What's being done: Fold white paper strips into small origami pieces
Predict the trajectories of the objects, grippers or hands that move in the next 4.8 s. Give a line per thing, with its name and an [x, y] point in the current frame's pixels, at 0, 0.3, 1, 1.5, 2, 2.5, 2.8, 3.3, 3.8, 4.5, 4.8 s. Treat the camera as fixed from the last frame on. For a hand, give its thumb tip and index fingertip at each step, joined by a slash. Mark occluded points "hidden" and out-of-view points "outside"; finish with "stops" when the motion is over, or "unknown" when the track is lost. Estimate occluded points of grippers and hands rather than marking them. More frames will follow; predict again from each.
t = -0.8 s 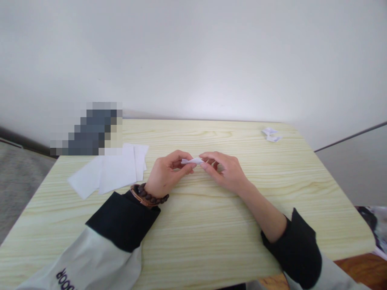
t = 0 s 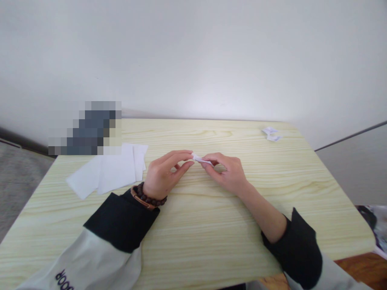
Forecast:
left hand: [192, 164]/[193, 159] [191, 165]/[195, 165] [191, 162]/[189, 163] [189, 155]/[190, 161] [194, 163]/[193, 168] [192, 165]/[192, 167] [192, 166]/[192, 168] [187, 159]/[186, 164] [190, 161]/[189, 163] stops
right hand: [205, 165]/[201, 163] [204, 167]/[198, 166] [201, 165]/[200, 162] [202, 164]/[200, 162] [202, 166]/[199, 164] [201, 168]/[199, 166] [201, 167]/[199, 165] [201, 164]/[199, 155] [205, 157]/[202, 156] [207, 155]/[204, 158] [207, 154]/[204, 157]

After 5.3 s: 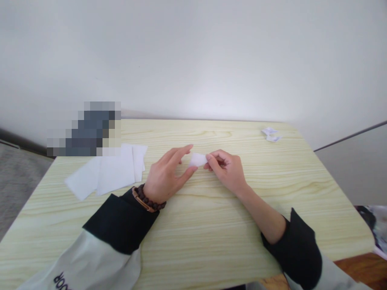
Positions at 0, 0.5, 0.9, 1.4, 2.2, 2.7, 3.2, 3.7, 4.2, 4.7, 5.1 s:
left hand: [194, 167]/[192, 148] [194, 168]/[193, 153] [195, 169]/[195, 154] [192, 168]/[197, 158] [192, 165]/[193, 160] [193, 168]/[194, 169] [195, 169]/[195, 157] [193, 164]/[193, 158] [194, 163]/[193, 160] [192, 159]/[190, 159] [196, 164]/[193, 156]
right hand: [207, 157]/[206, 164] [201, 166]/[198, 163] [204, 163]/[200, 164] [201, 166]/[200, 169] [202, 163]/[200, 162] [196, 172]/[197, 164] [195, 170]/[197, 168] [199, 167]/[199, 167] [199, 165]/[199, 167] [197, 165]/[197, 164] [197, 166]/[198, 169]

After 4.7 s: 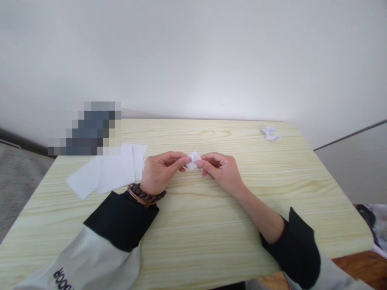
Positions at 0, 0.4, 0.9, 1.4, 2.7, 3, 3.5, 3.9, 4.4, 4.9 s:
folded white paper: [193, 160] [193, 162] [191, 165] [191, 160] [192, 167] [191, 168] [195, 159] [192, 160] [195, 165] [192, 158]
left hand: [191, 158]/[189, 158] [195, 162]/[193, 155] [194, 160]/[191, 161] [191, 158]/[189, 151] [194, 165]/[194, 157] [192, 161]/[190, 161] [192, 159]/[191, 168] [197, 168]/[194, 168] [198, 173]/[195, 174] [191, 160]/[190, 165]
right hand: [197, 164]/[197, 163] [197, 165]/[198, 168] [196, 167]/[196, 171] [194, 171]/[194, 179] [198, 166]/[202, 181] [197, 166]/[201, 181] [202, 161]/[202, 175] [199, 163]/[200, 171] [199, 163]/[198, 166] [198, 164]/[198, 168]

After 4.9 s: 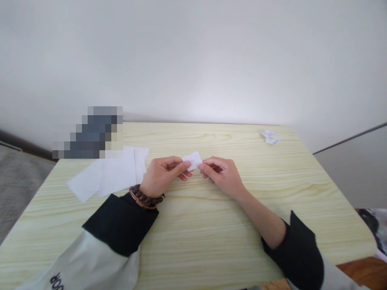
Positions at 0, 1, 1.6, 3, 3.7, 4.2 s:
folded white paper: [192, 161] [190, 164] [193, 171] stops
left hand: [192, 163]/[191, 168] [195, 173]/[192, 159] [192, 178]/[194, 174] [188, 169]/[189, 170] [188, 167]/[191, 165] [188, 166]/[190, 164]
right hand: [199, 167]/[198, 171] [202, 168]/[197, 167] [200, 175]/[197, 174] [198, 170]/[199, 173] [197, 168]/[198, 172] [196, 166]/[200, 170]

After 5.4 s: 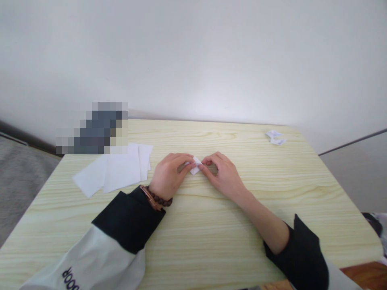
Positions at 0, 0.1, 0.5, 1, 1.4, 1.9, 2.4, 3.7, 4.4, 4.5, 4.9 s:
folded white paper: [195, 165] [196, 165] [196, 169] [196, 173] [195, 171] [196, 167] [193, 176] [196, 161] [196, 172] stops
left hand: [195, 164]/[195, 164] [197, 164]/[196, 162] [198, 165]/[198, 167] [201, 167]/[198, 168] [199, 162]/[196, 165] [196, 164]/[194, 176] [198, 168]/[195, 171] [195, 157]/[195, 159] [191, 170]/[190, 171] [192, 170]/[192, 170] [192, 173]/[194, 173]
right hand: [201, 166]/[203, 165] [200, 166]/[201, 167] [200, 168]/[203, 173] [202, 169]/[203, 175] [202, 167]/[204, 175] [204, 165]/[206, 174] [199, 173]/[202, 179] [204, 166]/[200, 162] [202, 169]/[201, 169] stops

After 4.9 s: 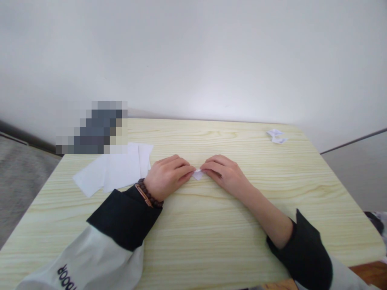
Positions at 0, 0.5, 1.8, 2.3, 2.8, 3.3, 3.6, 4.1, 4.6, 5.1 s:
folded white paper: [198, 173] [198, 175] [199, 165] [195, 173] [194, 169] [196, 165] [196, 165] [198, 167] [196, 171] [197, 167]
left hand: [193, 172]/[195, 172] [188, 176]/[197, 175] [197, 165]/[196, 166] [193, 165]/[190, 169] [199, 170]/[196, 171] [202, 171]/[198, 177] [202, 170]/[195, 177] [200, 167]/[198, 158] [197, 164]/[193, 166] [200, 171]/[194, 182]
right hand: [204, 171]/[200, 171] [209, 176]/[200, 176] [203, 168]/[201, 170] [202, 176]/[203, 180] [202, 176]/[201, 183] [205, 172]/[205, 180] [204, 172]/[206, 180] [203, 179]/[206, 185] [202, 178]/[200, 183] [203, 177]/[213, 189]

